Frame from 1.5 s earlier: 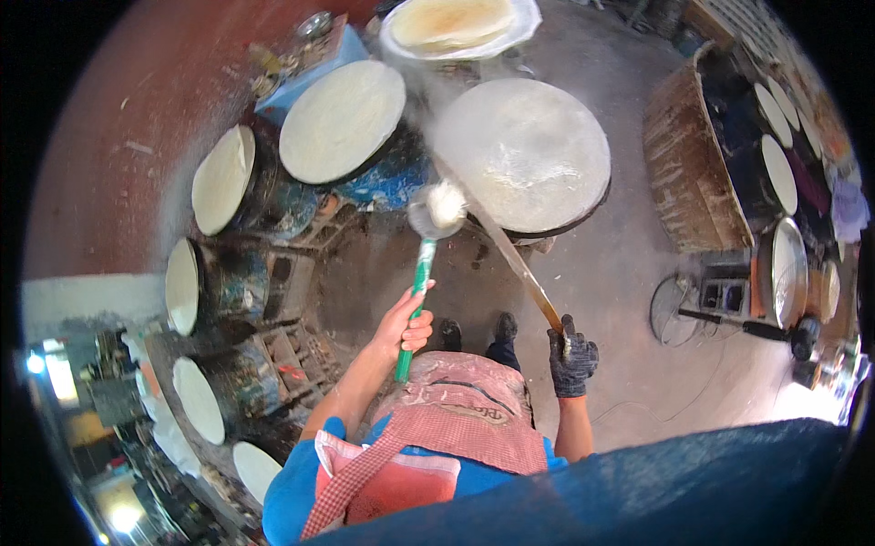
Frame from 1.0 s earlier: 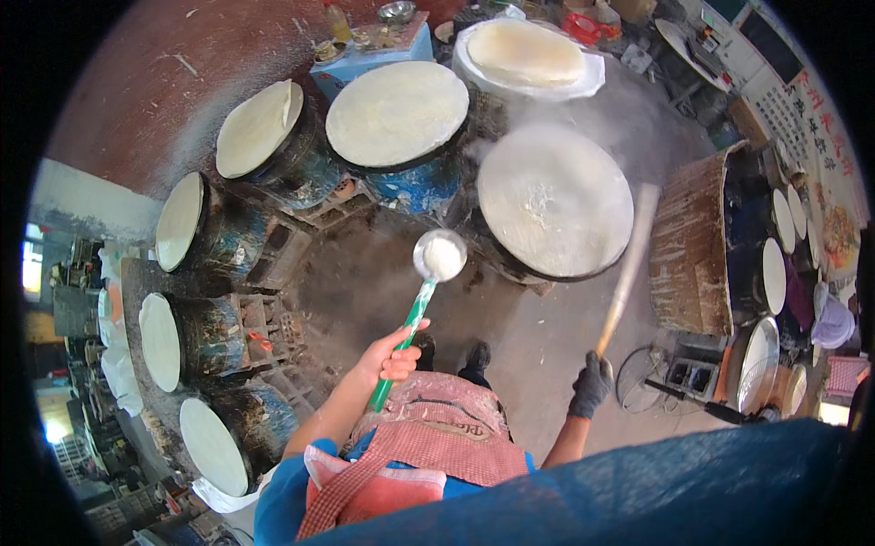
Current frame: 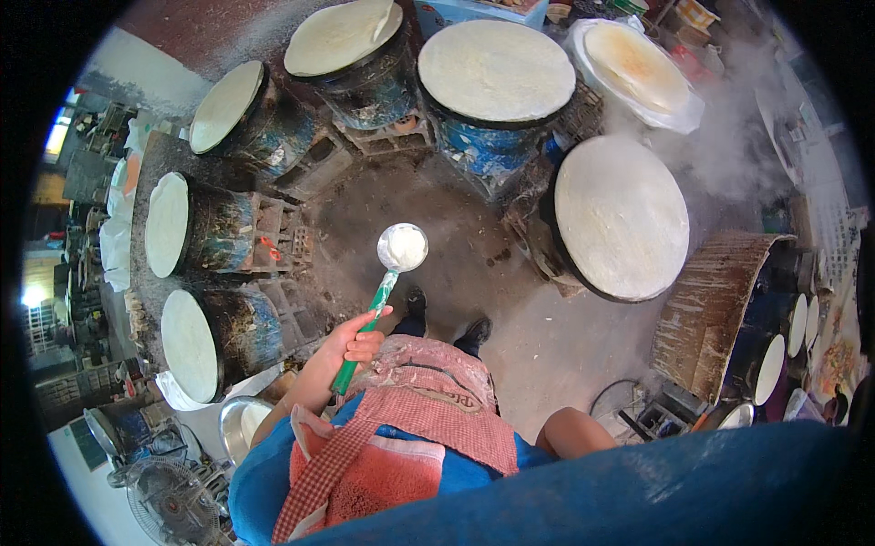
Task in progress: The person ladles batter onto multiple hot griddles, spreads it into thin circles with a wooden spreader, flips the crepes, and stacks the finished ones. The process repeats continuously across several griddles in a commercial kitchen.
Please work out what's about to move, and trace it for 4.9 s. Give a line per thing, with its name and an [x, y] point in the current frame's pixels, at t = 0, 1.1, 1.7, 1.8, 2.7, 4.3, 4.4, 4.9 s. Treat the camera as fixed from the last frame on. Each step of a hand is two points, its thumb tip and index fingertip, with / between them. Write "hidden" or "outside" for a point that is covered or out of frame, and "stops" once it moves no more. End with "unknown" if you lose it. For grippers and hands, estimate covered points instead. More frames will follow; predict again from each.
metal ladle with green handle: [384, 291] [313, 247] [304, 226] [303, 225] [267, 185] [350, 103] [350, 104] [320, 146]
long wooden spreader: hidden hidden hidden hidden [281, 81] [714, 146] [715, 145] [572, 4]
large thin crepe: [342, 37] [342, 37] [342, 37] [342, 37] [342, 37] [642, 46] [642, 45] outside
left hand: [371, 311]/[389, 307] [303, 270]/[318, 265] [295, 256]/[308, 248] [295, 255]/[309, 246] [269, 200]/[275, 191] [337, 122]/[354, 114] [338, 123]/[354, 115] [323, 161]/[332, 155]
right hand: [522, 267]/[526, 270] [485, 225]/[489, 226] [485, 255]/[489, 254] [475, 249]/[479, 247] [335, 85]/[335, 76] [670, 130]/[666, 135] [672, 130]/[667, 136] [586, 68]/[598, 73]

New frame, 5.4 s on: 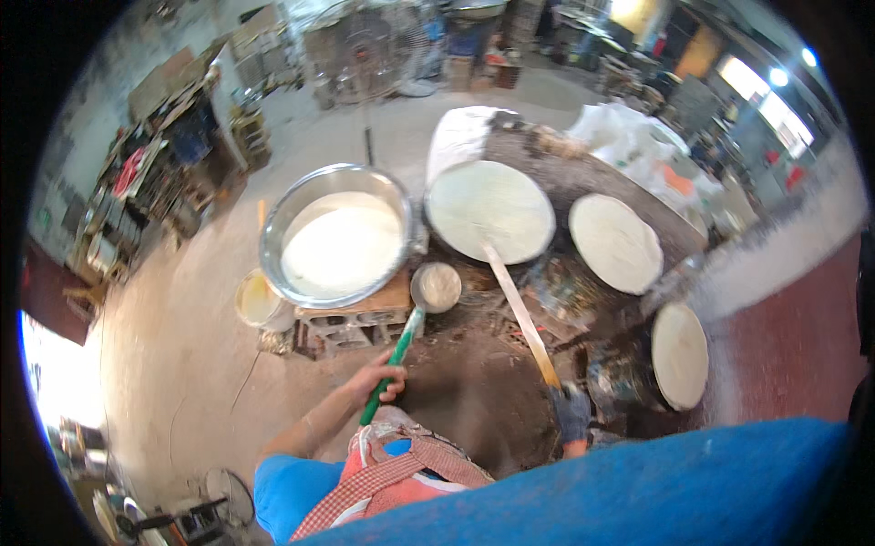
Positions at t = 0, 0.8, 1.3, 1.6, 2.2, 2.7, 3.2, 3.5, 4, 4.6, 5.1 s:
metal ladle with green handle: [410, 330] [306, 223] [242, 72] [319, 175] [572, 281] [678, 481] [689, 484] [705, 463] [652, 423] [650, 429] [642, 433]
long wooden spreader: [524, 321] [381, 256] [374, 90] [411, 223] [574, 342] outside [658, 544] [663, 514] [668, 499] [671, 484] [666, 504]
left hand: [403, 372]/[408, 354] [307, 233]/[306, 236] [250, 106]/[249, 96] [312, 199]/[317, 194] [544, 302]/[553, 299] [665, 479]/[665, 483] [671, 472]/[687, 475] [683, 461]/[700, 455] [630, 415]/[649, 413] [624, 424]/[641, 418] [618, 431]/[635, 422]
right hand: [552, 394]/[560, 390] [429, 300]/[440, 295] [436, 190]/[441, 180] [460, 297]/[468, 295] [547, 432]/[550, 436] outside [610, 544]/outside [633, 519]/[630, 521] [628, 512]/[626, 515] [634, 522]/[635, 521] [637, 526]/[639, 524]

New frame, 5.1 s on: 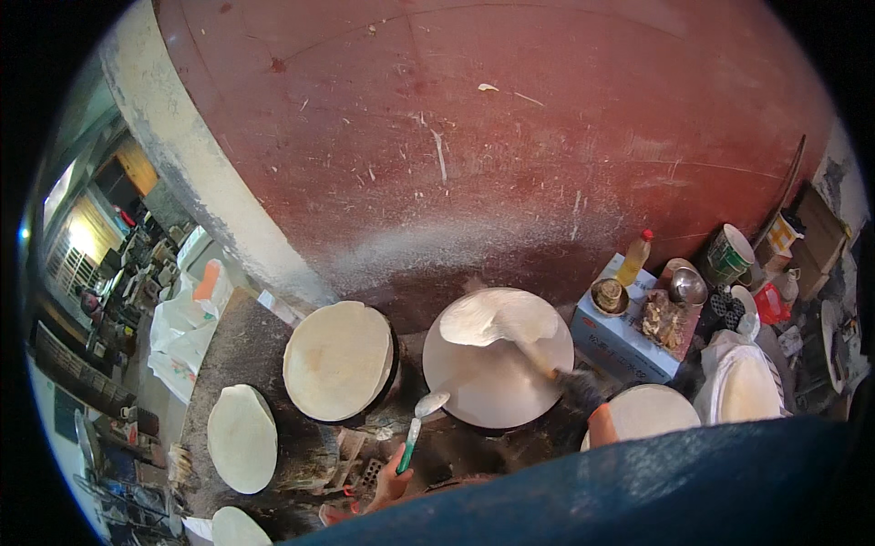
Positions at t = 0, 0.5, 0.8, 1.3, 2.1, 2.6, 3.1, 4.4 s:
metal ladle with green handle: [416, 429] [412, 432] [403, 437] [387, 453] [371, 468] [346, 473] [341, 487] [382, 467]
long wooden spreader: [520, 339] [506, 315] [491, 360] [505, 356] [495, 384] [474, 419] [449, 405] [553, 370]
left hand: [411, 469]/[401, 444] [409, 475]/[399, 448] [404, 482]/[393, 456] [396, 495]/[379, 472] [382, 511]/[366, 489] [351, 505]/[351, 503] [344, 517]/[347, 514] [382, 498]/[375, 509]
right hand: [548, 379]/[547, 371] [551, 365]/[547, 362] [549, 374]/[542, 368] [553, 358]/[550, 355] [616, 354]/[609, 354] [497, 484]/[502, 474] [490, 473]/[497, 465] [553, 431]/[560, 424]

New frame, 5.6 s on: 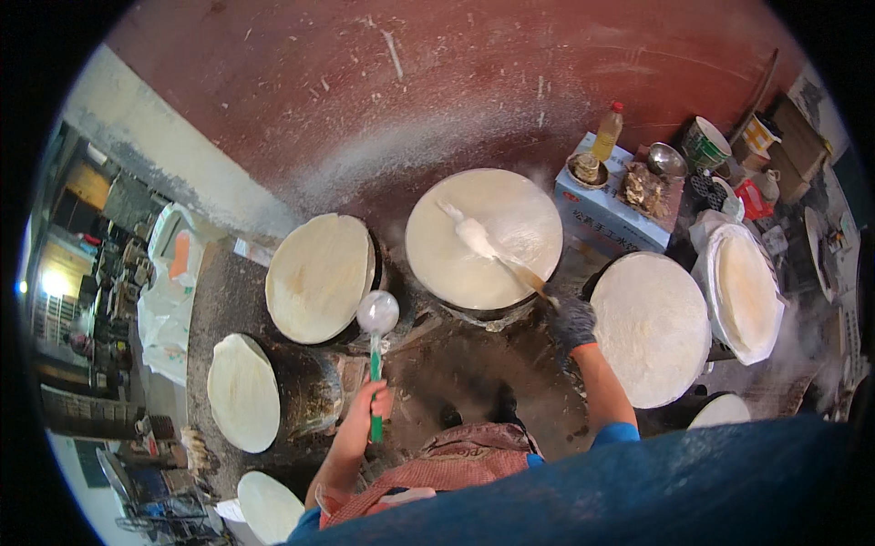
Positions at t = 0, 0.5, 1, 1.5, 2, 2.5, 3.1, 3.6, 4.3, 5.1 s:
metal ladle with green handle: [376, 352] [440, 281] [413, 349] [410, 404] [365, 484] [340, 490] [333, 467] [372, 430] [501, 373] [479, 439]
long wooden spreader: [503, 259] [543, 312] [505, 320] [567, 284] [362, 319] [273, 340] [237, 257] [624, 81] [780, 360] [685, 215]
large thin crepe: [320, 277] [320, 277] [320, 277] [320, 277] [320, 277] [320, 277] [304, 273] [505, 144] [739, 292] hidden
left hand: [383, 380]/[376, 394] [458, 301]/[448, 294] [411, 375]/[420, 363] [415, 420]/[425, 411] [376, 490]/[381, 495] [353, 502]/[352, 497] [344, 482]/[344, 479] [381, 456]/[386, 455] [483, 397]/[499, 397] [482, 460]/[495, 454]
right hand: [557, 300]/[554, 289] [556, 349]/[557, 335] [535, 377]/[540, 367] [579, 338]/[593, 334] [392, 352]/[396, 348] [333, 353]/[335, 338] [297, 274]/[307, 267] [588, 151]/[591, 161] [753, 343]/[749, 343] [695, 291]/[697, 291]

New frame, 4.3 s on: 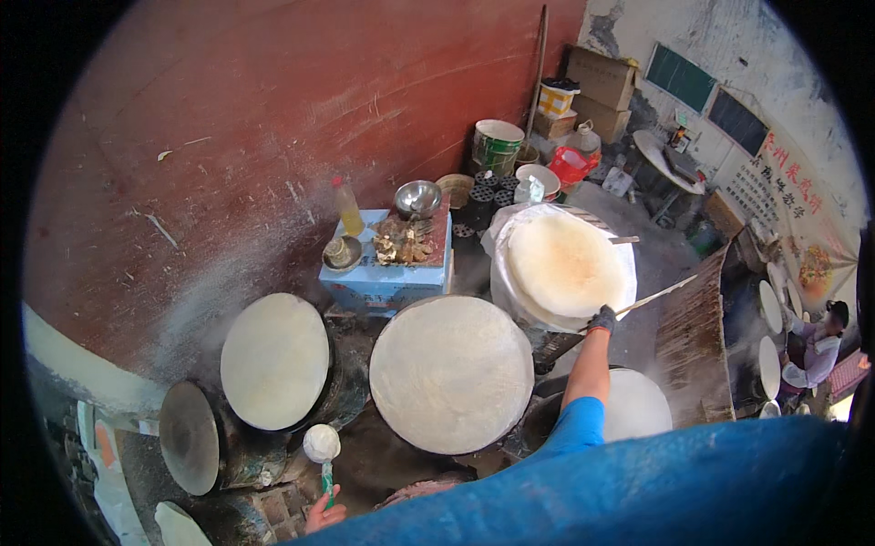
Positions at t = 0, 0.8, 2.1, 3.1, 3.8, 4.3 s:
metal ladle with green handle: [327, 468] [325, 528] hidden hidden outside [171, 438]
long wooden spreader: [649, 298] [424, 248] outside outside [277, 543] [191, 415]
left hand: [322, 492]/[336, 488] [339, 544]/[343, 537] unknown
right hand: [606, 302]/[602, 305] [471, 313]/[481, 308] outside outside [313, 525]/[315, 513] [243, 430]/[240, 417]

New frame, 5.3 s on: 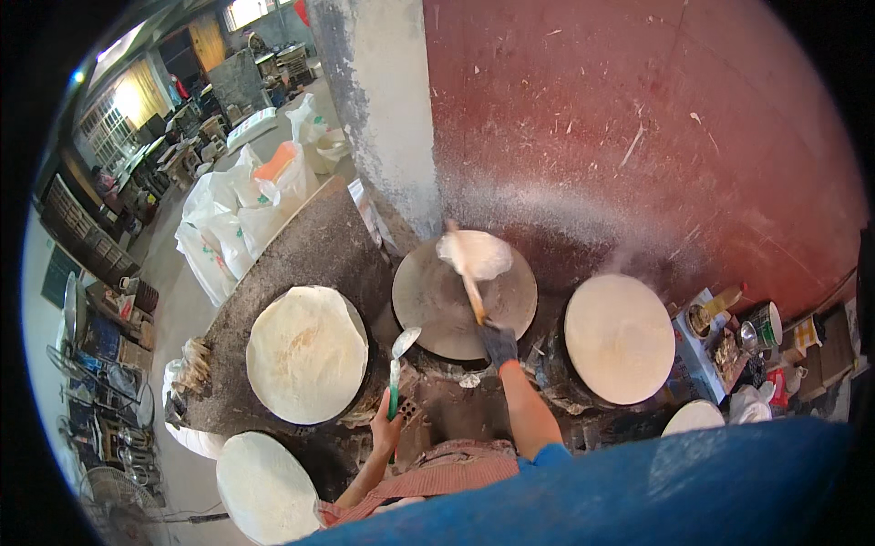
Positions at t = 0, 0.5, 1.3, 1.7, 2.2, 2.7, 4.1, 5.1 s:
metal ladle with green handle: [395, 370] [397, 373] [403, 384] [397, 407] [385, 427] [385, 437] [367, 479] [389, 450]
long wooden spreader: [469, 280] [511, 268] [484, 274] [450, 255] [423, 276] [422, 289] [491, 367] [456, 360]
left hand: [399, 413]/[386, 386] [403, 417]/[388, 390] [414, 424]/[395, 400] [414, 449]/[392, 427] [409, 467]/[385, 451] [413, 473]/[389, 456] [381, 517]/[369, 491] [404, 492]/[395, 468]
right hand: [506, 329]/[509, 321] [510, 324]/[509, 320] [522, 293]/[518, 295] [507, 287]/[503, 290] [495, 280]/[491, 283] [495, 277]/[489, 281] [504, 422]/[511, 416] [523, 396]/[525, 389]

